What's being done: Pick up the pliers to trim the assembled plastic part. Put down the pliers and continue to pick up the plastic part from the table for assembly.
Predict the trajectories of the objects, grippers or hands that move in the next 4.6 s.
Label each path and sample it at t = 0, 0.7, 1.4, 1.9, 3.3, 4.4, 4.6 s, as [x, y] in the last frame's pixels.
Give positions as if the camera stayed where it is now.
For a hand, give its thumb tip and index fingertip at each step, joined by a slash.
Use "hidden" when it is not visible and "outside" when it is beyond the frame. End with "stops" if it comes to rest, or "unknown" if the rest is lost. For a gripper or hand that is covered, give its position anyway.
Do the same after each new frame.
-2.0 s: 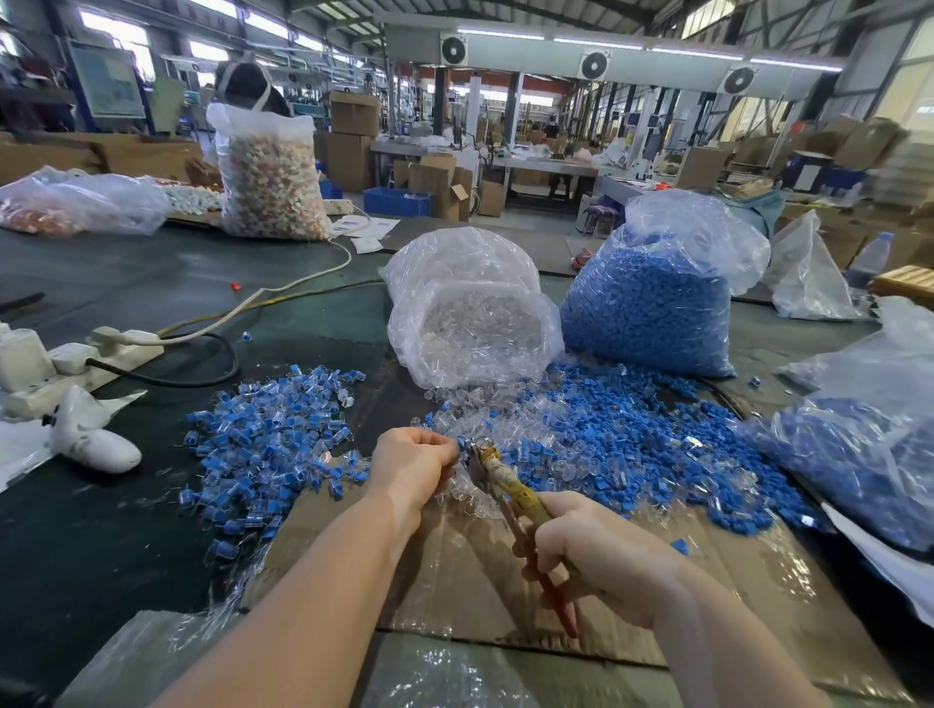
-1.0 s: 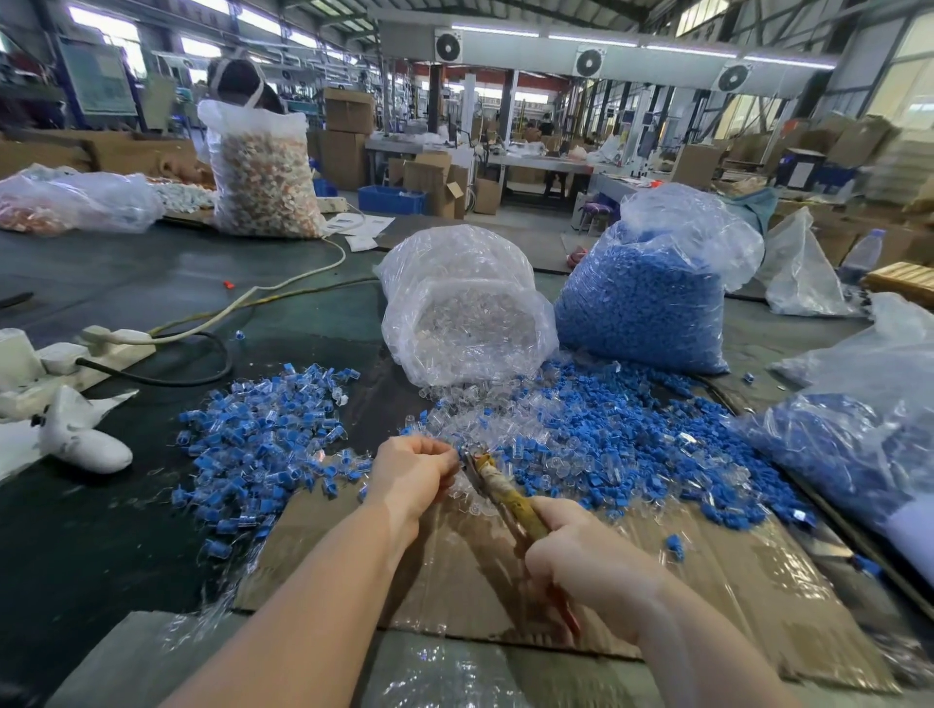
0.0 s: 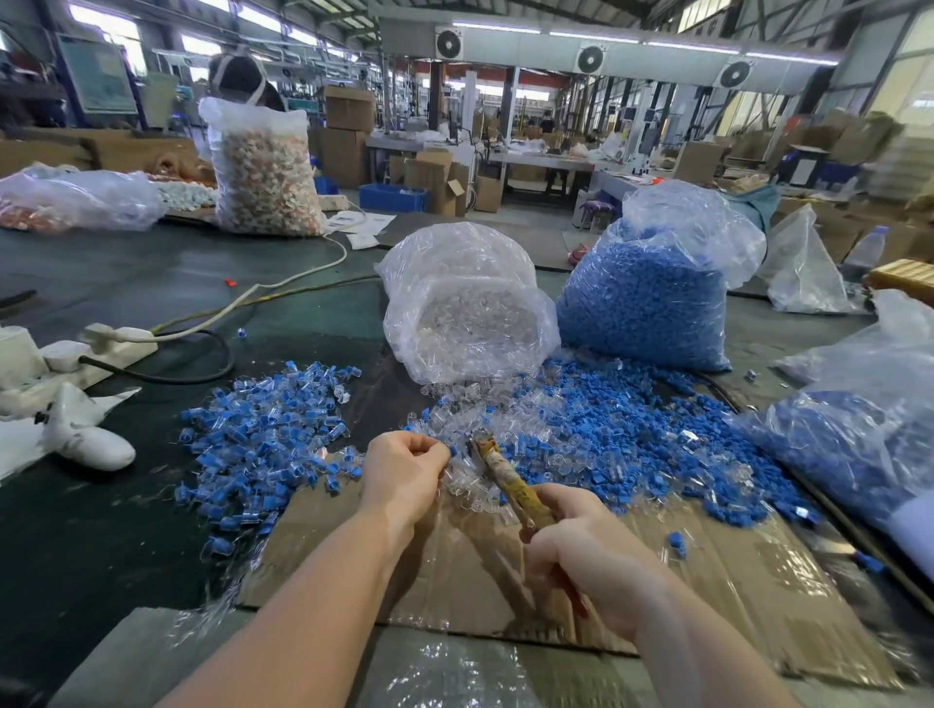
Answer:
pliers with red and yellow handles: [521, 496] [641, 476] [659, 484] stops
small blue and clear plastic part: hidden hidden hidden [528, 497] [508, 499] stops
left hand: [444, 447]/[452, 459] [397, 430]/[403, 431] [480, 467]/[481, 451] [533, 508]/[526, 479] [495, 491]/[501, 492] [500, 499]/[507, 487] [499, 498]/[508, 489]
right hand: [532, 574]/[503, 510] [615, 478]/[665, 466] [572, 473]/[572, 452] [542, 484]/[533, 483] [513, 509]/[521, 516] [511, 509]/[503, 486] [509, 508]/[504, 494]

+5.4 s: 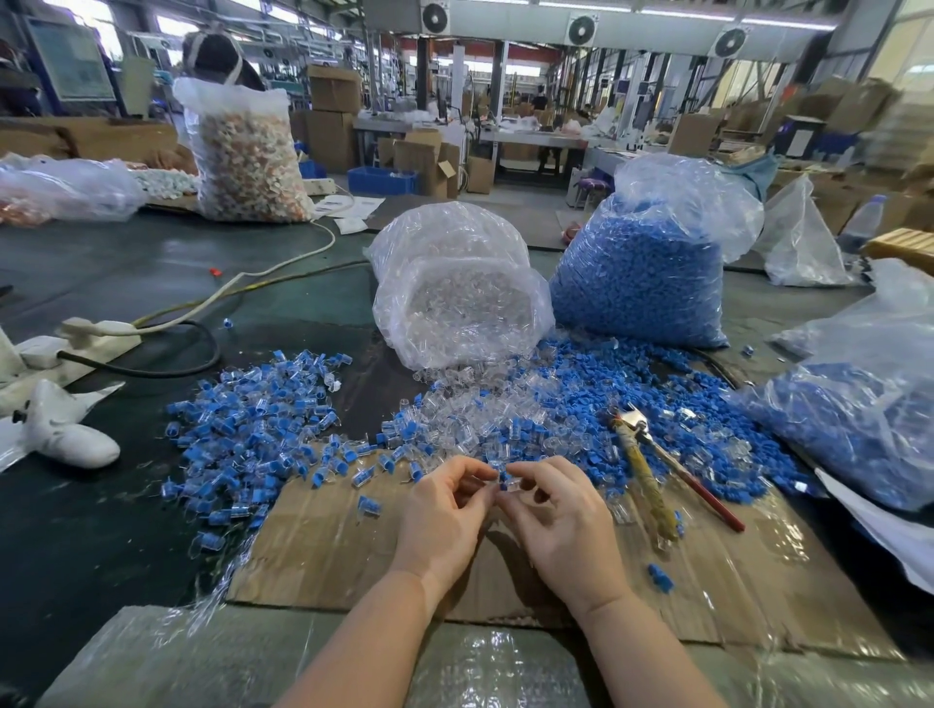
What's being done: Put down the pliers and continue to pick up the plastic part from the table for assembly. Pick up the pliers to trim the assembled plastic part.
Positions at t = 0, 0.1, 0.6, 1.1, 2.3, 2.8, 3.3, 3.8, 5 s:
pliers with red and yellow handles: [657, 466] [657, 466] [643, 456] [596, 436] [503, 473] [507, 478] [511, 479] [509, 484] [633, 453]
small blue and clear plastic part: [502, 480] [497, 479] [497, 468] [475, 424] [450, 420] [457, 422] [463, 424] [461, 428] hidden
left hand: [496, 486]/[502, 476] [496, 482]/[500, 476] [494, 470]/[497, 463] [469, 426]/[470, 416] [440, 422]/[442, 417] [449, 426]/[451, 421] [452, 430]/[457, 425] [447, 428]/[452, 421] [478, 453]/[483, 440]
right hand: [499, 489]/[503, 469] [520, 471]/[530, 446] [635, 491]/[671, 479] [598, 461]/[611, 465] [528, 530]/[500, 511] [532, 535]/[474, 483] [538, 543]/[489, 493] [536, 540]/[488, 495] [608, 456]/[644, 450]

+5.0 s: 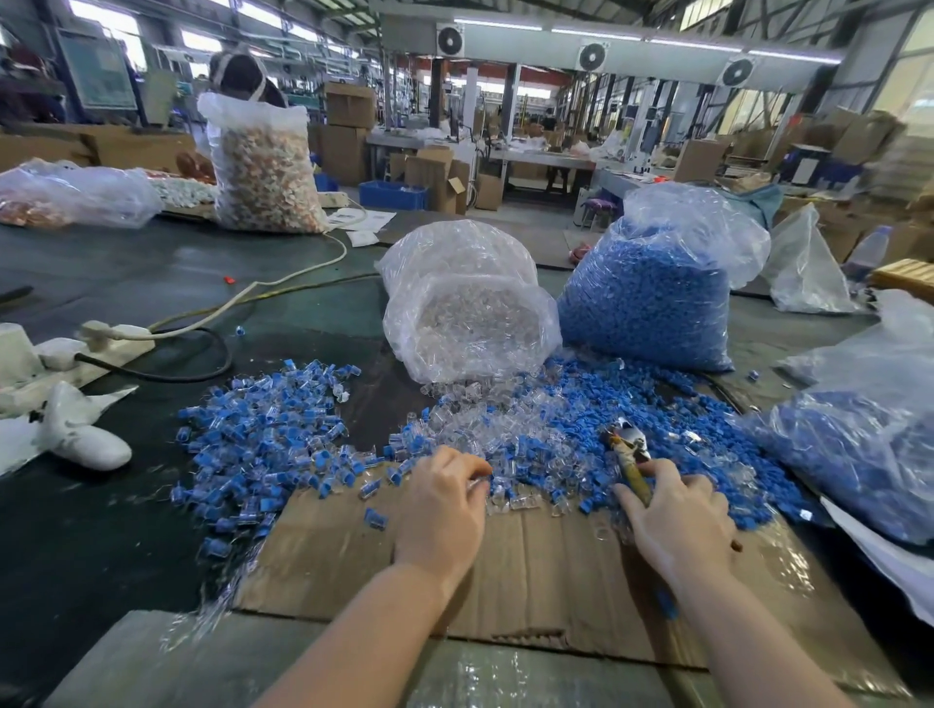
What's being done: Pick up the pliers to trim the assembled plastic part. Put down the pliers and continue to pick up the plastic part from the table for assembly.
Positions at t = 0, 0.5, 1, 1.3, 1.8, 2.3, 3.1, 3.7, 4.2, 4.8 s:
pliers with red and yellow handles: [639, 474] [659, 482] stops
left hand: [485, 469]/[491, 456] [500, 488]/[495, 468] [504, 498]/[501, 485] [503, 505]/[508, 490] [509, 504]/[505, 502] [504, 499]/[518, 492] [498, 495]/[509, 495] [498, 497]/[512, 497] [496, 495]/[511, 496] [504, 503]/[513, 500]
right hand: [614, 477]/[649, 472] [580, 492]/[583, 502] [555, 481]/[556, 487] [534, 499]/[531, 503] [531, 498]/[531, 504] [526, 498]/[528, 502] [518, 519]/[530, 528] [510, 517]/[517, 526] [503, 520]/[499, 497] [497, 519]/[501, 499]

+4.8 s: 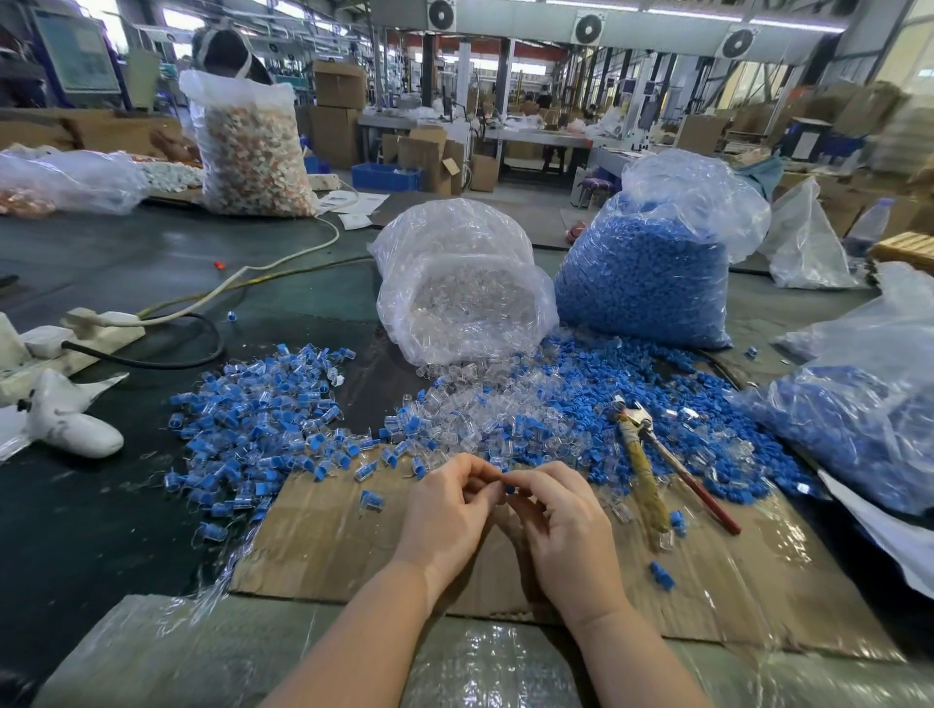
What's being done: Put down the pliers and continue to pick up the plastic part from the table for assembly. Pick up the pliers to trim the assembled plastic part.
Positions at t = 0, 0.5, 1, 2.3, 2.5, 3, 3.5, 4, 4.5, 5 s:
pliers with red and yellow handles: [655, 460] [644, 446] [647, 450] [514, 468] [512, 473] [514, 469] [561, 440] [661, 456] [673, 463] [673, 463]
small blue and clear plastic part: [506, 488] [506, 480] hidden [458, 415] [460, 415] [462, 416] hidden hidden hidden hidden
left hand: [500, 483]/[510, 479] [500, 483]/[504, 478] [496, 477]/[500, 472] [448, 416]/[453, 419] [448, 414]/[453, 418] [451, 418]/[455, 418] [395, 403]/[400, 402] [343, 412]/[346, 400] [502, 469]/[500, 431] [499, 474]/[506, 467]
right hand: [493, 498]/[497, 478] [618, 450]/[663, 431] [655, 476]/[673, 464] [539, 528]/[520, 510] [533, 521]/[481, 465] [535, 515]/[485, 468] [557, 503]/[536, 430] [638, 457]/[666, 443] [555, 459]/[556, 456] [563, 478]/[557, 452]

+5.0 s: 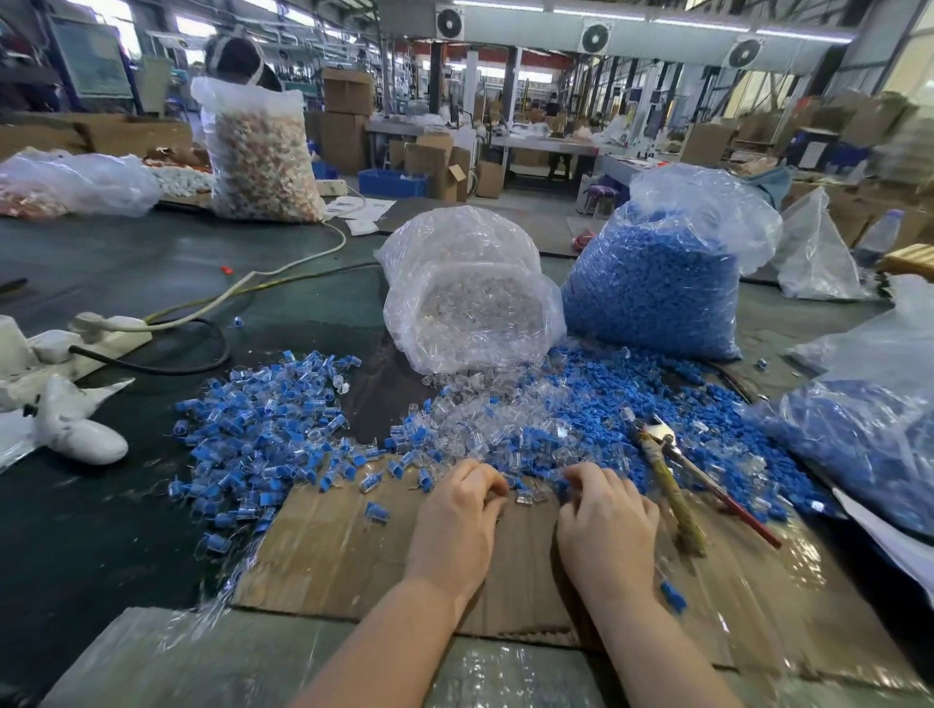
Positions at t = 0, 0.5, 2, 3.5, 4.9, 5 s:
pliers with red and yellow handles: [686, 479] [686, 479] [686, 479] [686, 479] [571, 449] [554, 459]
small blue and clear plastic part: hidden hidden [519, 489] [516, 496] [492, 428] [488, 419]
left hand: [507, 488]/[514, 481] [520, 501]/[519, 479] [503, 485]/[513, 480] [512, 495]/[518, 491] [488, 432]/[490, 428] [481, 424]/[484, 420]
right hand: [572, 492]/[565, 465] [553, 478]/[568, 475] [524, 501]/[540, 515] [501, 511]/[518, 496] [562, 460]/[570, 476] [547, 468]/[552, 483]

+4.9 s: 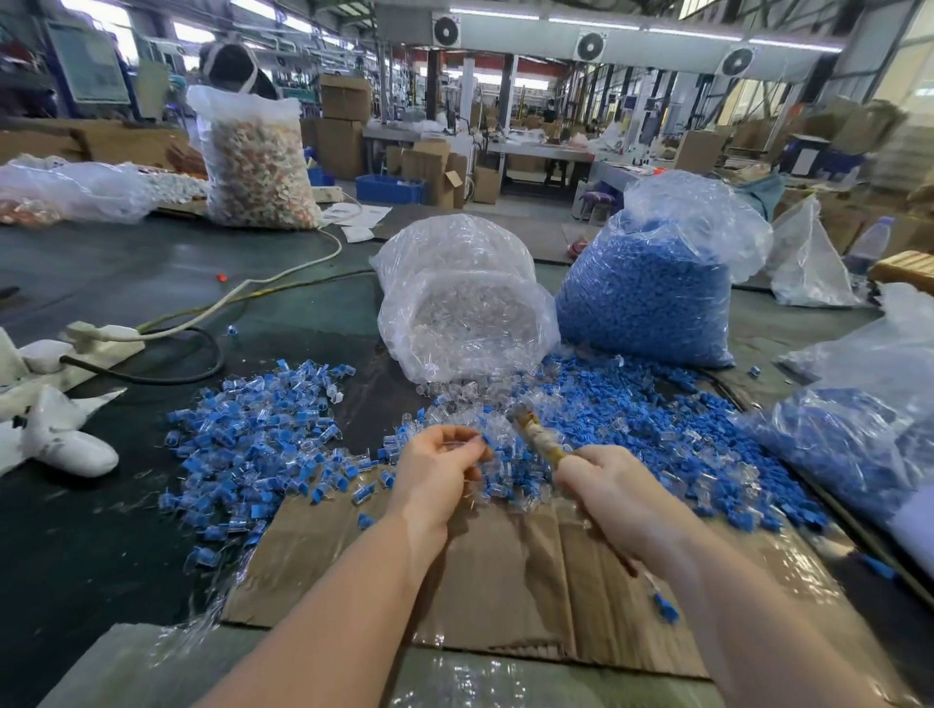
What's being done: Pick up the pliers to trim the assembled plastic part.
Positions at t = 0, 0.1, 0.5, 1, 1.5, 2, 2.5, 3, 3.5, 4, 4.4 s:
pliers with red and yellow handles: [562, 461] [544, 472] [532, 492] [525, 489] [524, 494] [527, 492] [532, 499] [527, 496] [640, 467] [641, 464] [663, 478]
left hand: [480, 443]/[483, 439] [474, 435]/[476, 431] [464, 435]/[466, 434] [456, 434]/[460, 431] [457, 438]/[459, 435] [458, 438]/[462, 432] [464, 440]/[469, 434] [461, 439]/[465, 434] [314, 437]/[330, 420] [489, 475]/[493, 459] [482, 494]/[485, 466]
right hand: [553, 471]/[562, 488] [538, 480]/[544, 495] [535, 535]/[524, 518] [535, 536]/[531, 517] [545, 543]/[529, 523] [548, 531]/[534, 522] [555, 556]/[532, 524] [550, 555]/[527, 534] [614, 478]/[640, 450] [615, 464]/[648, 442] [506, 483]/[511, 478]

